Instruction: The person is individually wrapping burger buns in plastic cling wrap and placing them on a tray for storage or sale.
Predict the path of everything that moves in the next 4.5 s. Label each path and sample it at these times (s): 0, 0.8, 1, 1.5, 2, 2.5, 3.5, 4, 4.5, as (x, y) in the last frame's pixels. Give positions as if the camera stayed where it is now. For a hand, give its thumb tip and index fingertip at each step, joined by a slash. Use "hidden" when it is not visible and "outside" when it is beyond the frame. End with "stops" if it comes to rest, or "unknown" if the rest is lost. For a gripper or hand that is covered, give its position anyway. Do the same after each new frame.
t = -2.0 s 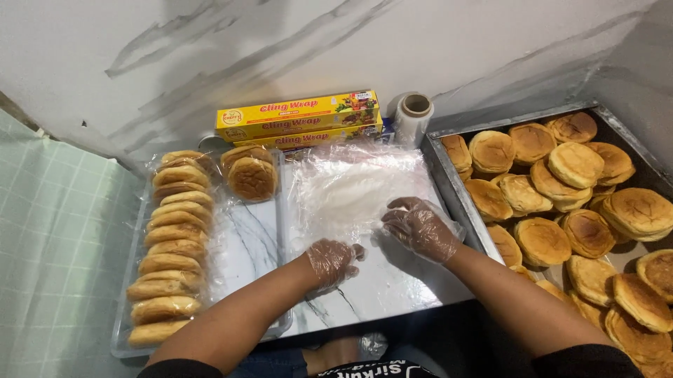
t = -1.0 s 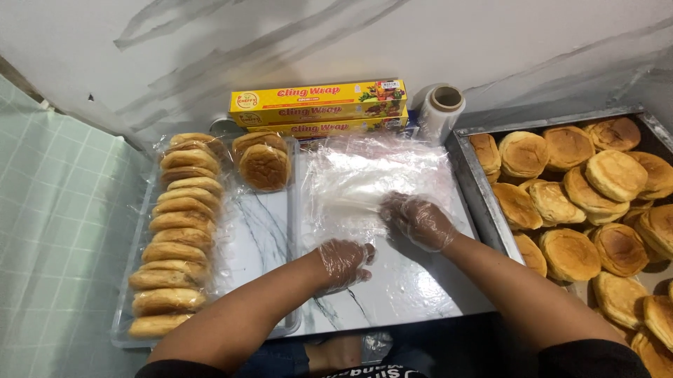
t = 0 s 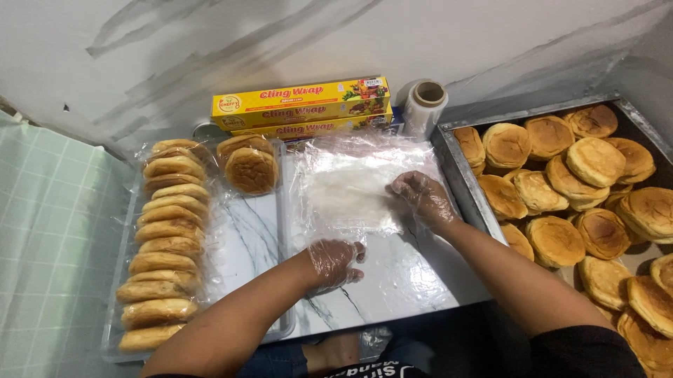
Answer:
clear plastic wrap sheet: (362, 191) (365, 217) (364, 224) (371, 213) (369, 231) (369, 236) (382, 252) (376, 265) (379, 267)
left hand: (357, 278)/(357, 262) (331, 203)/(335, 183) (349, 220)/(350, 195) (353, 224)/(356, 214) (361, 229)/(355, 222) (363, 239)/(364, 208) (352, 259)/(355, 258) (351, 262)/(354, 265) (354, 262)/(352, 270)
right hand: (391, 183)/(390, 182) (377, 287)/(372, 283) (382, 270)/(375, 241) (399, 208)/(397, 191) (387, 232)/(377, 207) (389, 231)/(369, 208) (425, 196)/(415, 217) outside (581, 165)/(616, 165)

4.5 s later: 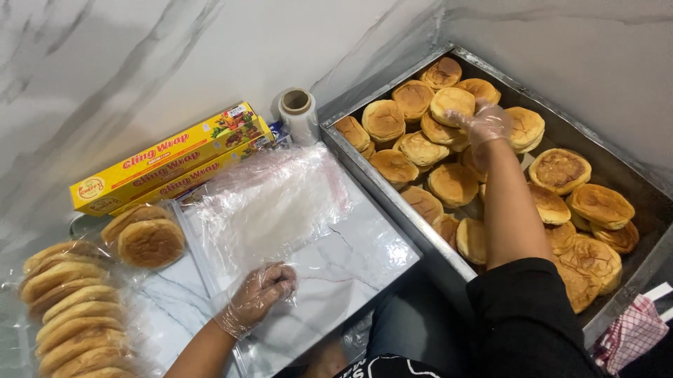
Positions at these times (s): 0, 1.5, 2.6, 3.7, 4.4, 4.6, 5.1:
golden burger bun: (453, 106) (330, 259) (308, 248) (293, 266) (287, 262) (286, 263) (293, 217)
clear plastic wrap sheet: (313, 277) (318, 293) (321, 287) (310, 297) (307, 299) (307, 298) (319, 272)
left hand: (289, 284)/(291, 291) (300, 281)/(295, 291) (301, 286)/(289, 287) (304, 298)/(278, 285) (287, 295)/(263, 299) (285, 296)/(262, 297) (303, 290)/(289, 251)
right hand: (442, 114)/(469, 103) (348, 248)/(326, 205) (326, 253)/(312, 227) (310, 256)/(296, 237) (297, 264)/(280, 233) (297, 264)/(277, 231) (304, 227)/(301, 196)

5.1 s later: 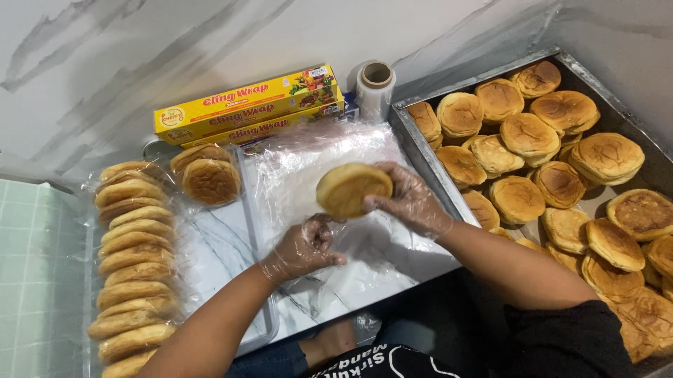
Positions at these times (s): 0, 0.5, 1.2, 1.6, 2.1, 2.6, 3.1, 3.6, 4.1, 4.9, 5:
golden burger bun: (353, 190) (369, 164) (346, 202) (347, 204) (342, 198) (343, 196) (346, 197) (355, 240) (341, 290) (348, 192) (347, 194)
clear plastic wrap sheet: (363, 250) (359, 237) (355, 249) (354, 249) (352, 249) (352, 249) (353, 247) (354, 259) (338, 294) (347, 202) (348, 203)
left hand: (343, 263)/(338, 222) (342, 237)/(343, 227) (336, 228)/(332, 235) (332, 225)/(324, 234) (328, 222)/(325, 233) (331, 222)/(331, 226) (331, 233)/(334, 233) (324, 222)/(326, 221) (334, 233)/(337, 233) (281, 171)/(293, 171) (307, 201)/(300, 176)
right hand: (363, 202)/(365, 171) (376, 171)/(376, 157) (354, 205)/(355, 183) (358, 207)/(359, 186) (362, 207)/(354, 192) (365, 195)/(378, 133) (367, 195)/(360, 157) (374, 233)/(349, 202) (357, 274)/(330, 243) (352, 194)/(352, 170) (353, 194)/(354, 169)

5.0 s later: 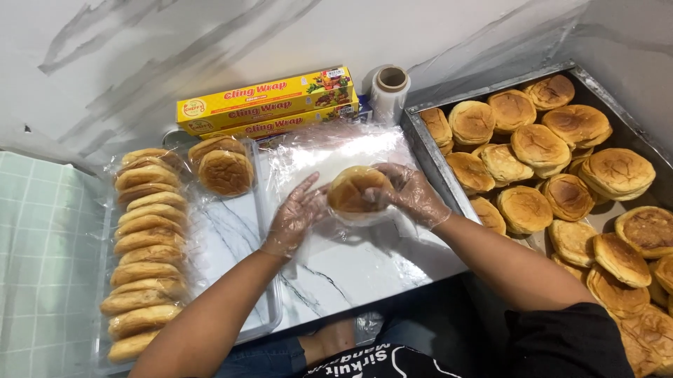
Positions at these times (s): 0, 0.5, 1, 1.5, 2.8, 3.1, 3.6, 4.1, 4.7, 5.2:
golden burger bun: (360, 193) (354, 197) (348, 193) (342, 189) (346, 207) (335, 194) (345, 205) (339, 216) (315, 198) (328, 198)
clear plastic wrap sheet: (360, 202) (354, 206) (348, 201) (344, 198) (349, 211) (341, 203) (349, 210) (346, 218) (318, 202) (334, 199)
left hand: (321, 196)/(315, 173) (324, 203)/(329, 186) (324, 199)/(320, 181) (323, 197)/(317, 178) (342, 213)/(336, 194) (329, 202)/(320, 184) (339, 219)/(336, 197) (332, 233)/(347, 222) (323, 200)/(321, 192) (325, 210)/(329, 187)
right hand: (366, 193)/(367, 169) (367, 193)/(386, 174) (369, 193)/(365, 160) (402, 160)/(372, 172) (372, 179)/(372, 173) (371, 177)/(371, 169) (367, 198)/(366, 173) (363, 206)/(357, 195) (394, 155)/(391, 145) (365, 189)/(366, 181)

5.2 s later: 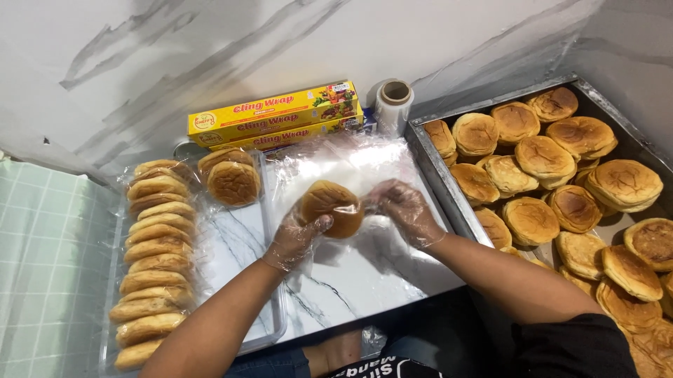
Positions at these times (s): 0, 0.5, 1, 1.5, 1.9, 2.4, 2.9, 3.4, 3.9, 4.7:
golden burger bun: (331, 209) (369, 216) (330, 225) (345, 204) (339, 186) (346, 202) (351, 218) (353, 220) (348, 220) (359, 192)
clear plastic wrap sheet: (338, 210) (363, 210) (335, 217) (345, 205) (342, 191) (346, 204) (352, 220) (353, 220) (348, 221) (359, 194)
left hand: (328, 220)/(333, 198) (337, 210)/(334, 205) (295, 195)/(304, 197) (310, 199)/(309, 195) (309, 200)/(314, 202) (327, 220)/(326, 217) (330, 226)/(329, 237) (334, 226)/(325, 222) (328, 222)/(320, 209) (336, 225)/(315, 181)
right hand: (368, 200)/(368, 192) (389, 183)/(387, 177) (361, 206)/(359, 184) (386, 182)/(381, 182) (377, 182)/(371, 188) (375, 201)/(377, 201) (379, 212)/(381, 220) (385, 216)/(383, 197) (352, 247)/(340, 230) (367, 191)/(362, 177)

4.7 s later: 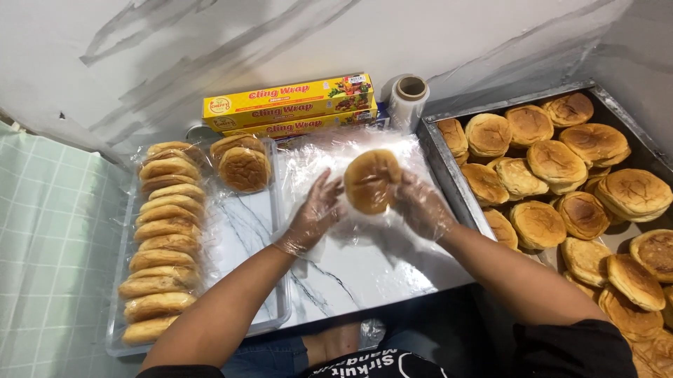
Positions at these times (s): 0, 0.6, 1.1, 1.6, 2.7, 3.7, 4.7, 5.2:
golden burger bun: (372, 182) (347, 210) (359, 224) (310, 167) (250, 181) stops
clear plastic wrap sheet: (372, 184) (349, 211) (361, 222) (310, 167) (250, 181) stops
left hand: (347, 213)/(327, 169) (333, 206)/(345, 191) (356, 216)/(352, 218) (310, 182)/(302, 158) (261, 186)/(254, 166) (337, 232)/(336, 203) (344, 211)/(332, 180) (268, 178)/(328, 170)
right hand: (381, 181)/(376, 167) (372, 204)/(374, 180) (389, 183)/(387, 185) (403, 170)/(390, 169) (385, 182)/(379, 186) (378, 228)/(370, 211) (387, 187)/(375, 177) (408, 200)/(392, 194)

